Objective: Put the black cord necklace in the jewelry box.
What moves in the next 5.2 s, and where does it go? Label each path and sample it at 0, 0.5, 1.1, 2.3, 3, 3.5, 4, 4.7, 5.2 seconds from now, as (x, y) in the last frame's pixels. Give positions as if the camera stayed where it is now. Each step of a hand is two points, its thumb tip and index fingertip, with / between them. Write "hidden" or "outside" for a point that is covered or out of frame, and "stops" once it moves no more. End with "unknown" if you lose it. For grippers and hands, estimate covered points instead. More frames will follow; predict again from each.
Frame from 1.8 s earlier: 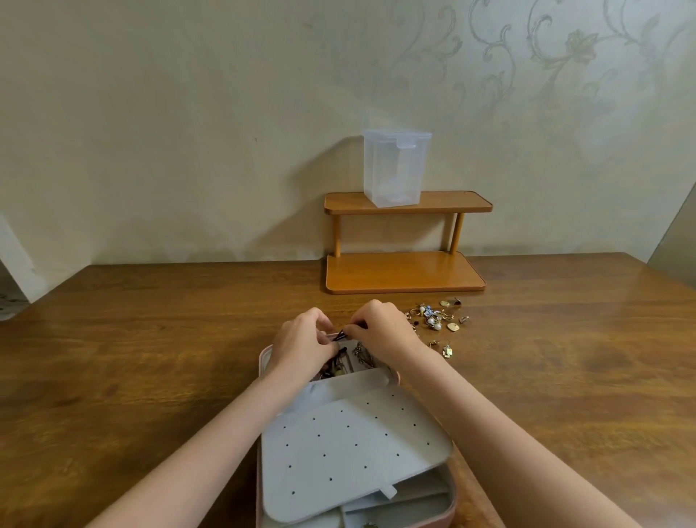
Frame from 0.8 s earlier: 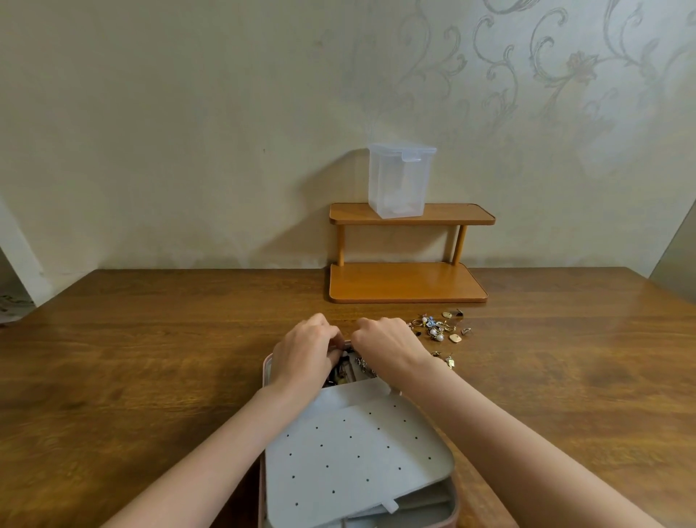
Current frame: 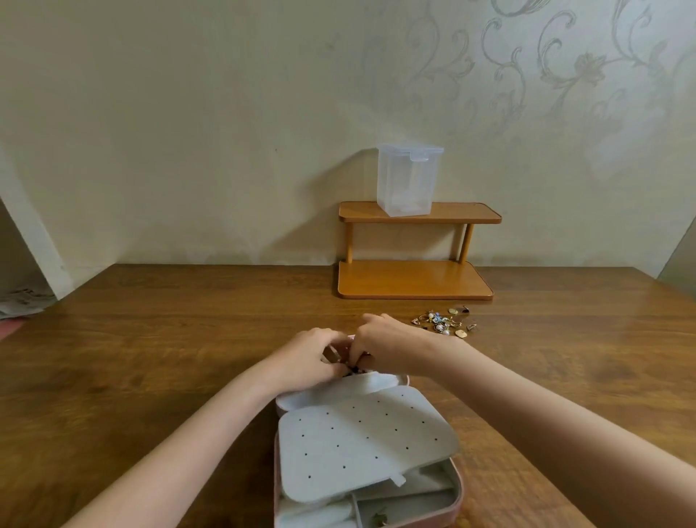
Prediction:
pink jewelry box: (361, 446) (361, 446) (361, 446) (360, 444) (358, 444) (342, 410) (328, 359) stops
black cord necklace: (352, 366) (355, 366) (354, 364) (358, 363) (353, 363) (353, 363) (353, 363) (340, 296) (336, 298)
left hand: (351, 366)/(363, 352) (348, 367)/(358, 373) (365, 384)/(361, 373) (357, 377)/(364, 375) (291, 352)/(300, 347) (298, 285)/(293, 278) (271, 270)/(274, 262) stops
right hand: (355, 353)/(350, 365) (355, 358)/(351, 355) (377, 372)/(355, 371) (387, 328)/(367, 332) unknown

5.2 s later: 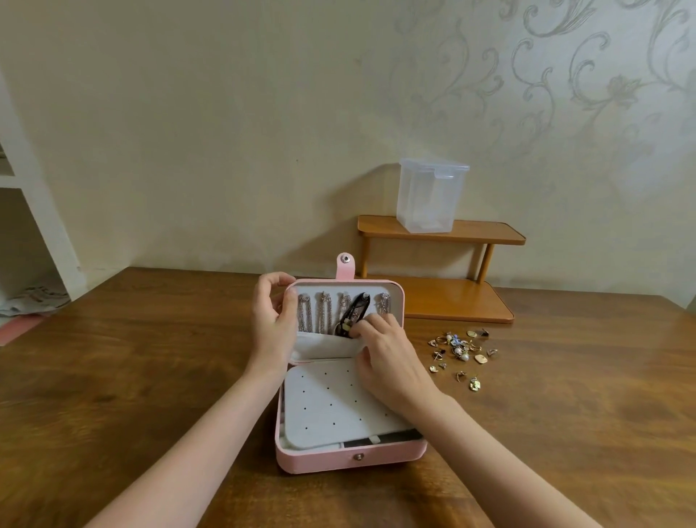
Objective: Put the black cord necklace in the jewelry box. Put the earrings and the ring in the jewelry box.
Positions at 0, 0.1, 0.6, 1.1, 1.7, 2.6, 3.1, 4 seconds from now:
pink jewelry box: (348, 380) (348, 381) (348, 378) (348, 378) (347, 376) (354, 381) (354, 385) (371, 376)
left hand: (290, 285)/(291, 278) (290, 286)/(293, 279) (292, 284)/(293, 275) (293, 284)/(296, 278) (292, 283)/(295, 275) (333, 311)/(320, 276) (327, 292)/(326, 281) (333, 289)/(322, 281)
right hand: (367, 344)/(353, 337) (362, 347)/(354, 344) (391, 327)/(363, 310) (390, 356)/(359, 327) (415, 317)/(385, 303) (365, 298)/(373, 270) (364, 291)/(364, 286) (428, 363)/(417, 361)

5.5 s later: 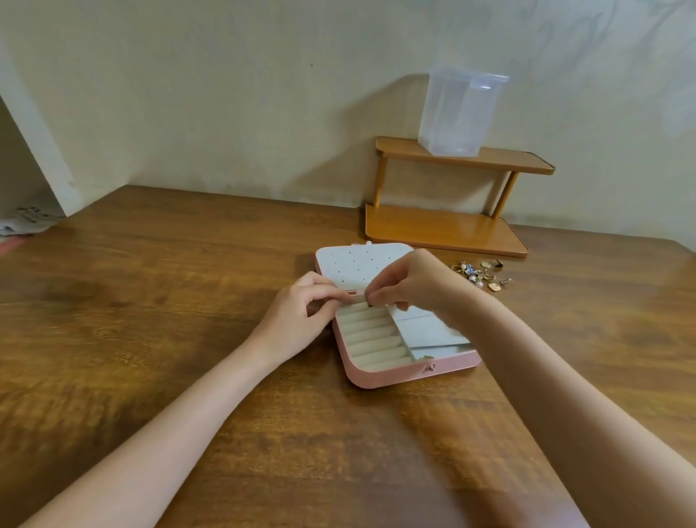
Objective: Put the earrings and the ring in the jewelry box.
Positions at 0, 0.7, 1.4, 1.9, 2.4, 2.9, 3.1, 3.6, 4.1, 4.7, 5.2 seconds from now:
gold ring: hidden hidden hidden (457, 277) (443, 265) (431, 324) stops
gold drop earring: (421, 347) (421, 347) (421, 347) (421, 347) (421, 347) (421, 347) (421, 347) (421, 347) (413, 310) (403, 268) (363, 317)
left hand: (340, 296)/(355, 294) (365, 298)/(364, 294) (381, 298)/(377, 298) (380, 300)/(380, 298) (381, 278)/(388, 270) (446, 335)/(441, 320) (447, 342)/(444, 332) (443, 332)/(441, 330) (448, 342)/(445, 345) (388, 264)/(385, 274) (351, 305)/(352, 304)
right hand: (367, 300)/(361, 299) (365, 299)/(363, 296) (482, 263)/(469, 261) (461, 275)/(454, 272) (447, 265)/(442, 269) (443, 285)/(440, 285) (481, 278)/(477, 279) (495, 296)/(483, 299) (469, 267)/(458, 269) (393, 277)/(390, 275) (362, 317)/(356, 314)

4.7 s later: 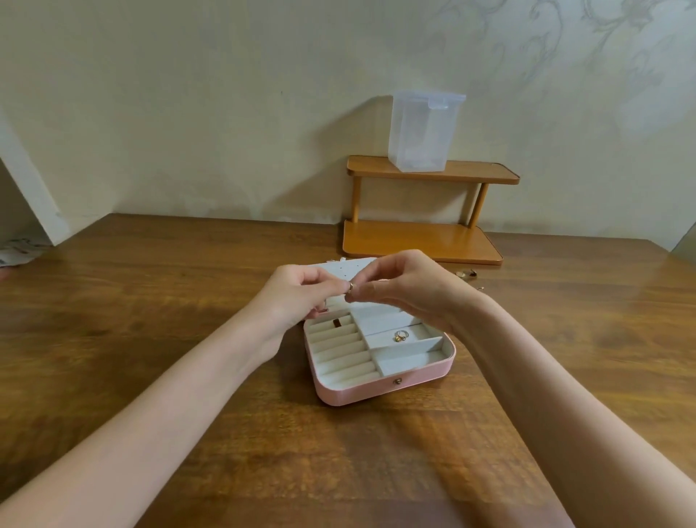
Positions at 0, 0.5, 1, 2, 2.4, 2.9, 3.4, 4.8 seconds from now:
gold drop earring: (349, 287) (324, 335) (316, 353) (323, 332) (330, 318) (341, 299) (364, 350) hidden
left hand: (350, 281)/(348, 291) (317, 323)/(319, 322) (314, 337)/(317, 331) (315, 317)/(323, 318) (334, 306)/(330, 304) (339, 301)/(343, 289) (365, 345)/(371, 340) (363, 370)/(359, 363)
right hand: (354, 294)/(350, 293) (327, 335)/(321, 332) (316, 348)/(313, 345) (324, 326)/(322, 326) (331, 318)/(325, 310) (345, 310)/(342, 295) (365, 345)/(363, 339) (453, 258)/(439, 257)

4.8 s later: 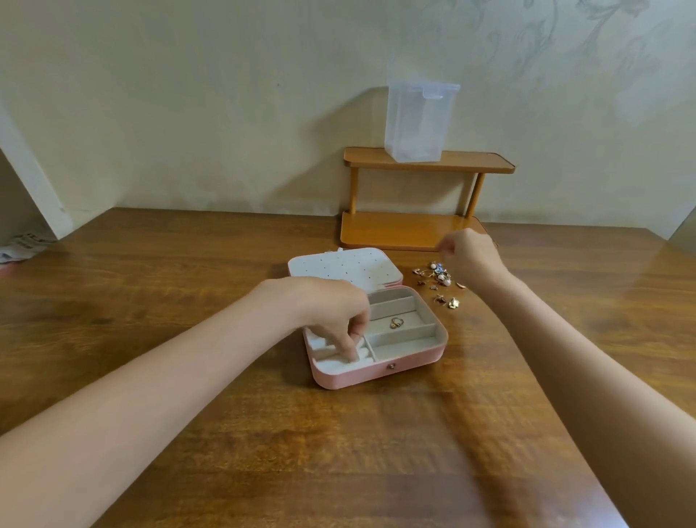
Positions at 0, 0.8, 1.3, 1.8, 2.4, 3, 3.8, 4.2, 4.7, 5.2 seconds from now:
round black butterfly earring: hidden hidden (461, 297) (413, 269) (334, 286) (314, 327) stops
round black butterfly earring: (464, 262) (464, 262) (464, 262) (464, 262) (464, 262) (464, 262) (464, 262) (443, 263) (412, 266) (375, 269)
pile of assorted earrings: (439, 275) (462, 305) (455, 310) stops
left hand: (359, 353)/(354, 346) (404, 299)/(402, 307) (410, 305)/(410, 312) (408, 274)/(410, 264) (322, 277)/(320, 281) (308, 310)/(311, 308) (308, 313)/(312, 309) (337, 288)/(341, 288) (386, 281)/(394, 286) (374, 269)/(378, 263)
right hand: (448, 246)/(435, 245) (460, 271)/(446, 276) (467, 293)/(459, 294) (418, 270)/(410, 272) (331, 280)/(329, 282) (317, 322)/(317, 323) (312, 315)/(319, 311) (389, 258)/(390, 266) (476, 267)/(462, 268) (370, 272)/(372, 272)

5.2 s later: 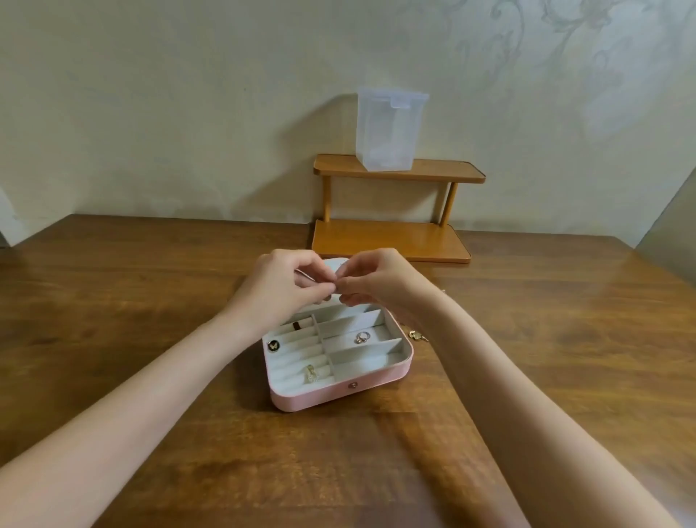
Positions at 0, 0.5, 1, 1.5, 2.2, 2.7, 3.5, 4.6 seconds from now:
round black butterfly earring: (336, 285) (281, 336) (283, 343) stops
silver triangle earring: (385, 297) (385, 297) (385, 297) (385, 297) (352, 289) (321, 282) (279, 361) (276, 363)
left hand: (335, 284)/(339, 279) (281, 341)/(283, 337) (280, 341)/(283, 334) (280, 339)/(286, 336) (324, 306)/(327, 312) (322, 291)/(328, 289) (279, 338)/(281, 336) (321, 310)/(328, 313)
right hand: (332, 287)/(334, 287) (281, 321)/(281, 318) (285, 337)/(274, 332) (283, 340)/(275, 337) (384, 291)/(373, 289) (321, 282)/(316, 283) (274, 353)/(268, 351) (405, 279)/(392, 276)

